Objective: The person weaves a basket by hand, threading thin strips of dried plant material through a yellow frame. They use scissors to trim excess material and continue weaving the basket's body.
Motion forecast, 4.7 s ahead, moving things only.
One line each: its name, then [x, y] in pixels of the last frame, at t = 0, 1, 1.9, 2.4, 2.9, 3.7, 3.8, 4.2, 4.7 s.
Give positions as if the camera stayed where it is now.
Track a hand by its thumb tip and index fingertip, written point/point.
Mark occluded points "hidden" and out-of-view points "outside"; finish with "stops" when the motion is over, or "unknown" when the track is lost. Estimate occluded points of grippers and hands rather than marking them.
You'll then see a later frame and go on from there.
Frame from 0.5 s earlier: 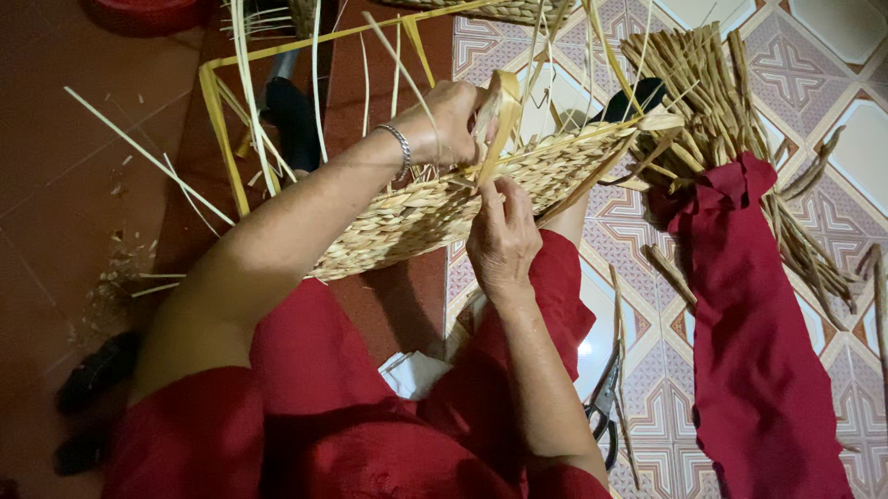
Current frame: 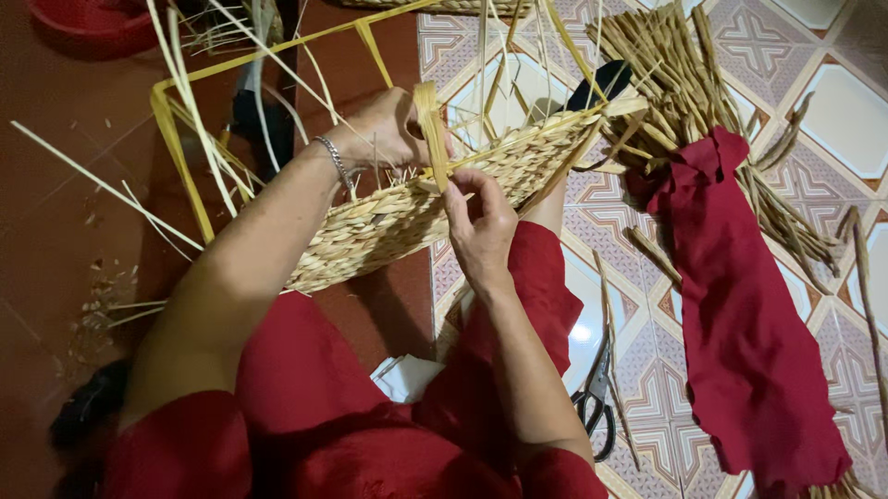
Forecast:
flat dried plant strip: [431, 128] [476, 194] [510, 229] [453, 153] [432, 111] [436, 110] [439, 109] [455, 113] [447, 121]
left hand: [450, 166]/[448, 147] [437, 173]/[446, 161] [445, 169]/[452, 156] [424, 126]/[433, 54] [431, 121]/[449, 114] [455, 143]/[453, 122] [459, 144]/[453, 121] [443, 150]/[453, 100] [459, 155]/[465, 141]
right hand: [450, 186]/[457, 176] [500, 223]/[513, 200] [525, 232]/[515, 217] [463, 192]/[468, 217] [509, 161]/[498, 155] [475, 196]/[466, 167] [475, 194]/[469, 165] [484, 192]/[474, 164] [471, 179]/[476, 165]

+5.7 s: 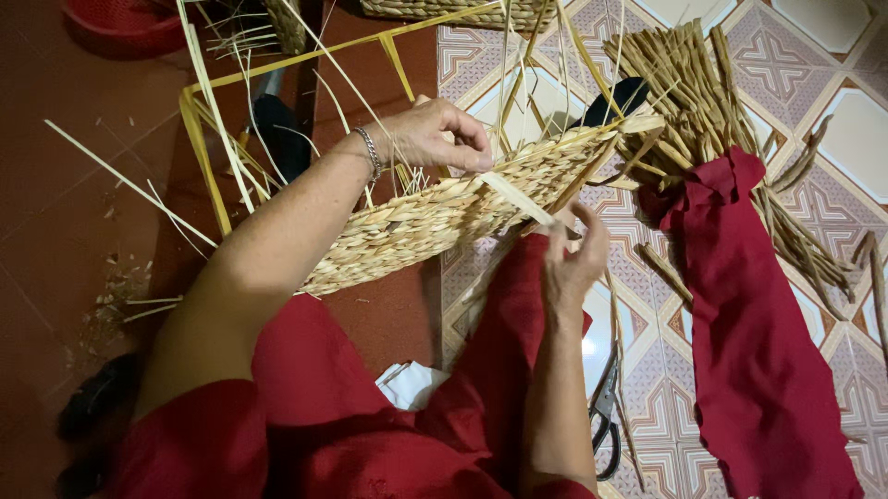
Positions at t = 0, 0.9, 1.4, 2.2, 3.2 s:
flat dried plant strip: [522, 200] [521, 227] [509, 152] [490, 129] [500, 142]
left hand: [488, 170]/[486, 165] [469, 121]/[483, 139] [481, 158]/[485, 91] [476, 117]/[487, 117] [489, 162]/[485, 148]
right hand: [562, 227]/[572, 210] [532, 228]/[525, 212] [536, 164]/[533, 194] [492, 193]/[494, 178] [494, 189]/[497, 179]

